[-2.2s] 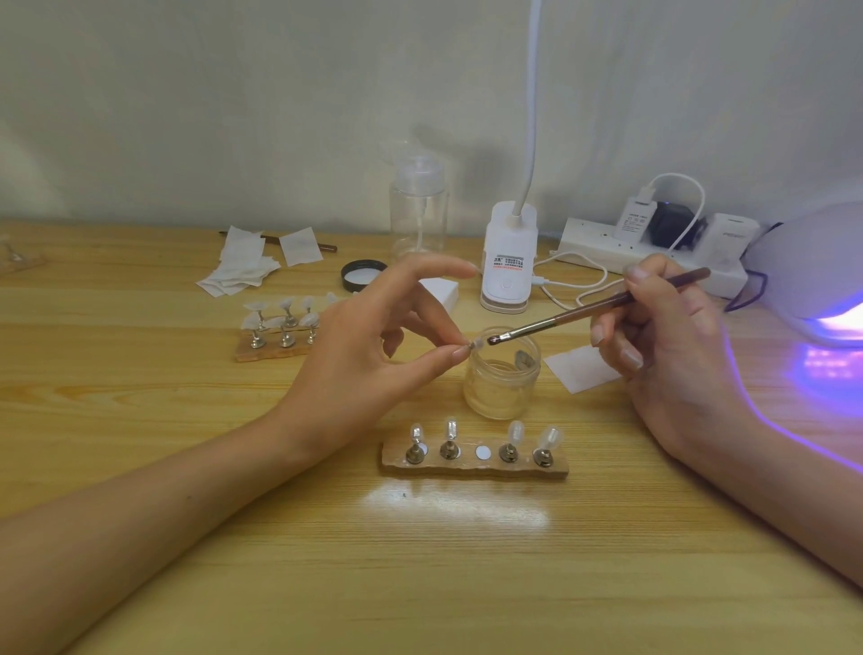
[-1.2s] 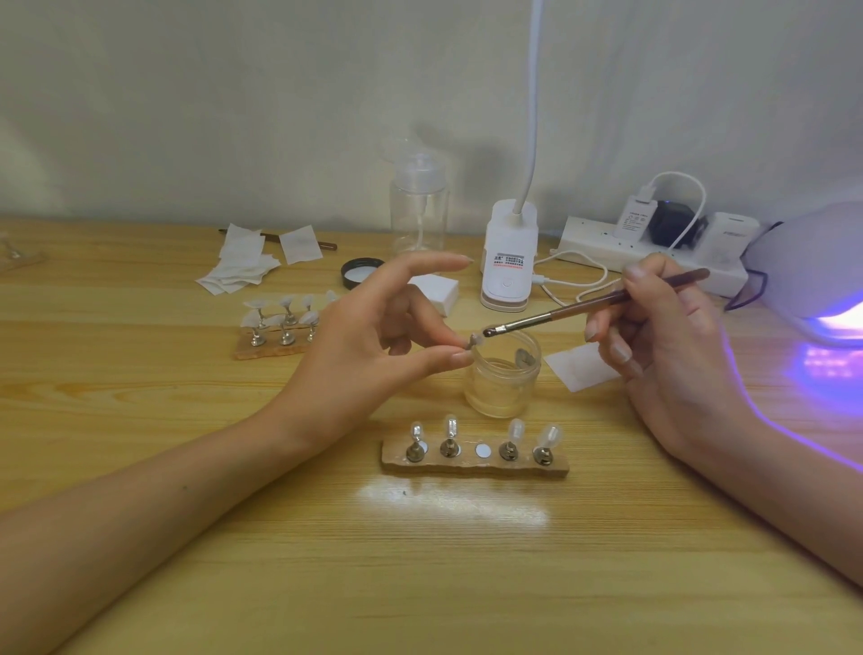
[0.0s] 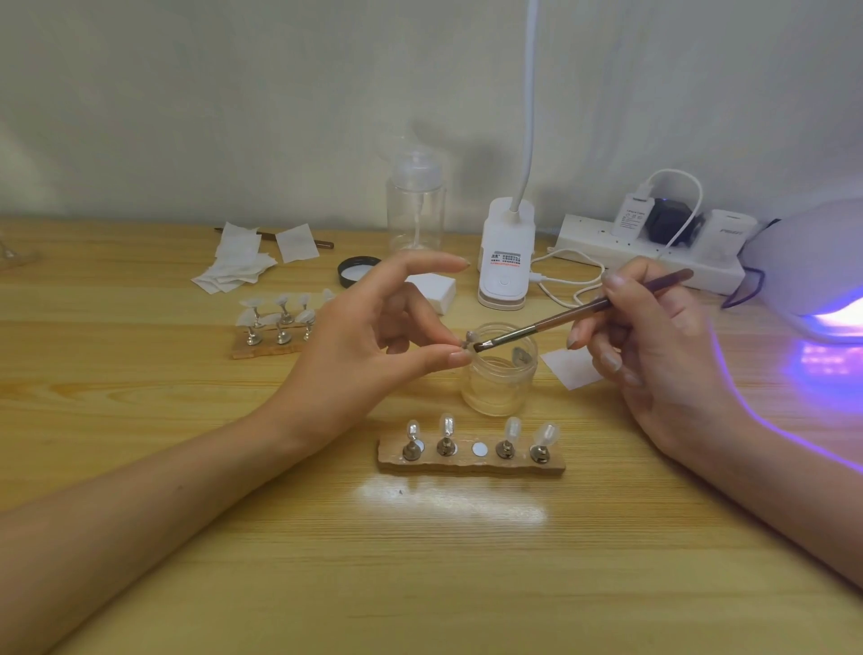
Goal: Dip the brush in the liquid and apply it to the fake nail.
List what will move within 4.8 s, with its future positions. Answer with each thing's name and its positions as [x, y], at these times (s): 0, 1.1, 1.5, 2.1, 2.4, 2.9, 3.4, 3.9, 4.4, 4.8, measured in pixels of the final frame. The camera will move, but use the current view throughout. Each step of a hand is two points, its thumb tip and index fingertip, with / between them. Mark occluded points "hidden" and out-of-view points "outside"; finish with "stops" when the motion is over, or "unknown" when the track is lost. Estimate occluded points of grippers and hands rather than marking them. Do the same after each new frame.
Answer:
brown-handled nail brush: [584, 311] [588, 307] [588, 306] [583, 305] [580, 306] [586, 305] [581, 305] [589, 306] [598, 300] [600, 302]
left hand: [476, 348]/[466, 259] [464, 337]/[467, 255] [472, 333]/[463, 234] [471, 337]/[469, 240] [469, 337]/[467, 240] [470, 335]/[470, 245] [469, 335]/[473, 249] [469, 335]/[473, 254] stops
right hand: [604, 268]/[621, 298] [614, 263]/[630, 296] [618, 260]/[628, 293] [608, 259]/[621, 296] [610, 257]/[620, 295] [621, 256]/[630, 292] [618, 255]/[621, 291] [617, 257]/[628, 290] [627, 255]/[636, 290] [630, 255]/[636, 291]

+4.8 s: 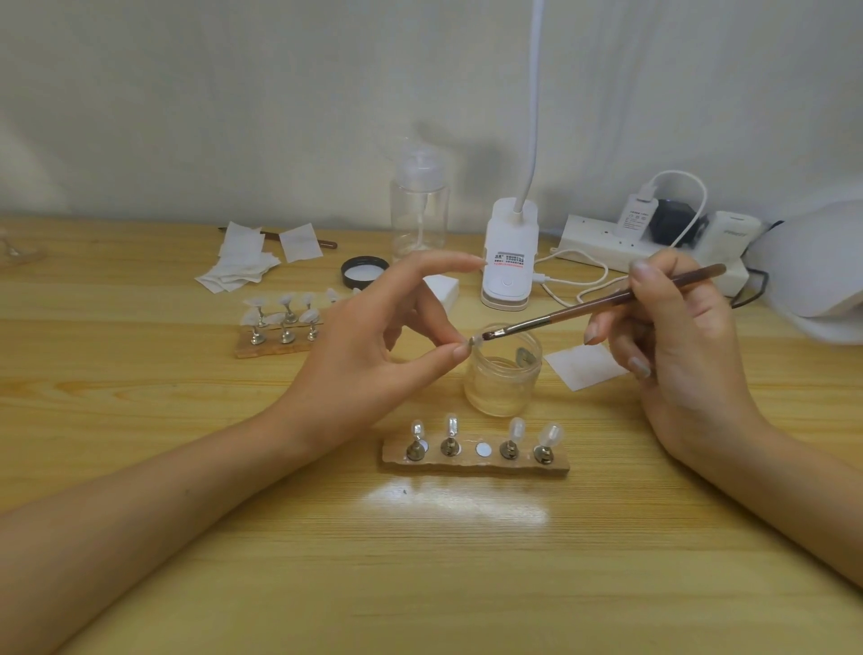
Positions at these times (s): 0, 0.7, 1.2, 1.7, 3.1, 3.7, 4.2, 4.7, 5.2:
brown-handled nail brush: [604, 303] [599, 303] [606, 300] [598, 305] [613, 302] [617, 302] stops
clear fake nail on metal stand: [475, 342] [474, 341] [475, 341] [474, 342] [469, 324] [491, 439] stops
clear fake nail on metal stand: [511, 442] [511, 442] [511, 442] [511, 442] [511, 442] [511, 442] [513, 439] [517, 449] [476, 321]
left hand: [469, 338]/[476, 258] [467, 338]/[477, 258] [470, 337]/[479, 259] [468, 337]/[477, 259] [485, 324]/[444, 183] [505, 435]/[509, 302] [516, 448]/[544, 330] [510, 441]/[561, 369] [497, 307]/[475, 189]

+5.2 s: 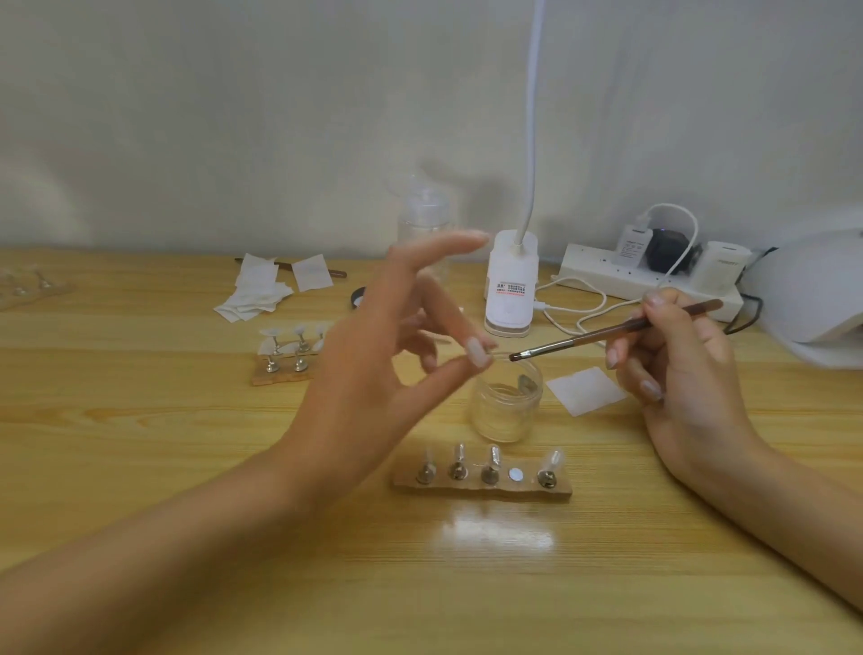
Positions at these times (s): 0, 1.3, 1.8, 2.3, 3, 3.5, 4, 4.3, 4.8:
brown-handled nail brush: [616, 330] [585, 335] [580, 338] [587, 338] [592, 334] [586, 338] [596, 332] [592, 334] [585, 337]
clear fake nail on metal stand: [479, 352] [477, 371] stops
left hand: [498, 341]/[476, 235] [477, 375]/[463, 285] [474, 372]/[469, 289] [474, 370]/[472, 290] [474, 372]/[476, 293] stops
right hand: [644, 291]/[645, 317] [616, 296]/[623, 323] [610, 294]/[620, 326] [617, 294]/[627, 323] [612, 293]/[629, 325] [609, 293]/[623, 326] [626, 294]/[627, 324] [617, 295]/[625, 326] [610, 291]/[622, 325]

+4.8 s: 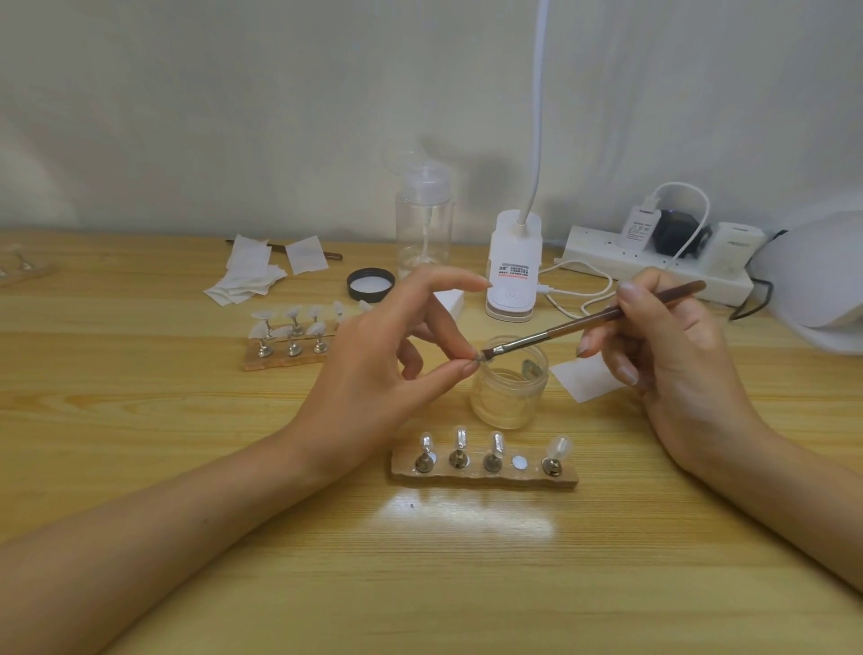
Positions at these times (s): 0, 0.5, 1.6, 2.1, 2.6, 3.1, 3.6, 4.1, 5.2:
brown-handled nail brush: [593, 320] [600, 317] [596, 318] [600, 320] [596, 318] [599, 320] [611, 317] [613, 313] [609, 323]
right hand: [621, 271]/[634, 307] [633, 273]/[634, 306] [632, 272]/[631, 305] [635, 276]/[634, 311] [631, 267]/[637, 307] [630, 274]/[632, 311] [637, 271]/[649, 309] [646, 267]/[652, 305] [636, 276]/[643, 310]

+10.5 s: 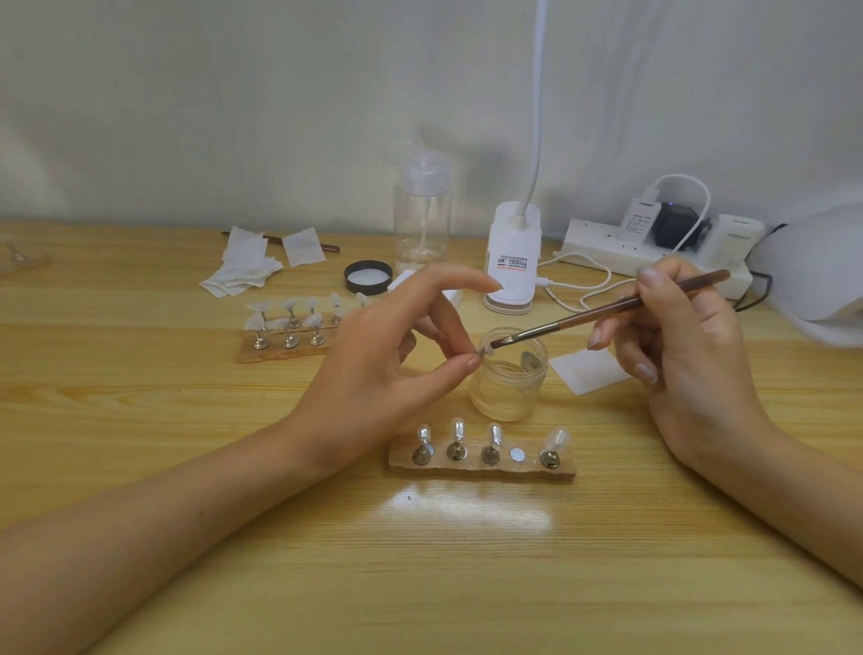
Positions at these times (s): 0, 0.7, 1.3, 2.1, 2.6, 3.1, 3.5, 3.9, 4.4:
left hand: [483, 348]/[491, 282] [489, 361]/[485, 278] [493, 361]/[485, 279] [493, 360]/[485, 282] [485, 352]/[486, 281] [481, 344]/[488, 271] [482, 347]/[487, 264] [482, 348]/[490, 269] [483, 350]/[492, 269]
right hand: [643, 262]/[640, 298] [639, 263]/[644, 299] [630, 270]/[632, 302] [634, 268]/[632, 301] [639, 262]/[640, 298] [626, 265]/[629, 303] [626, 268]/[622, 303] [630, 268]/[625, 301] [639, 258]/[630, 295]

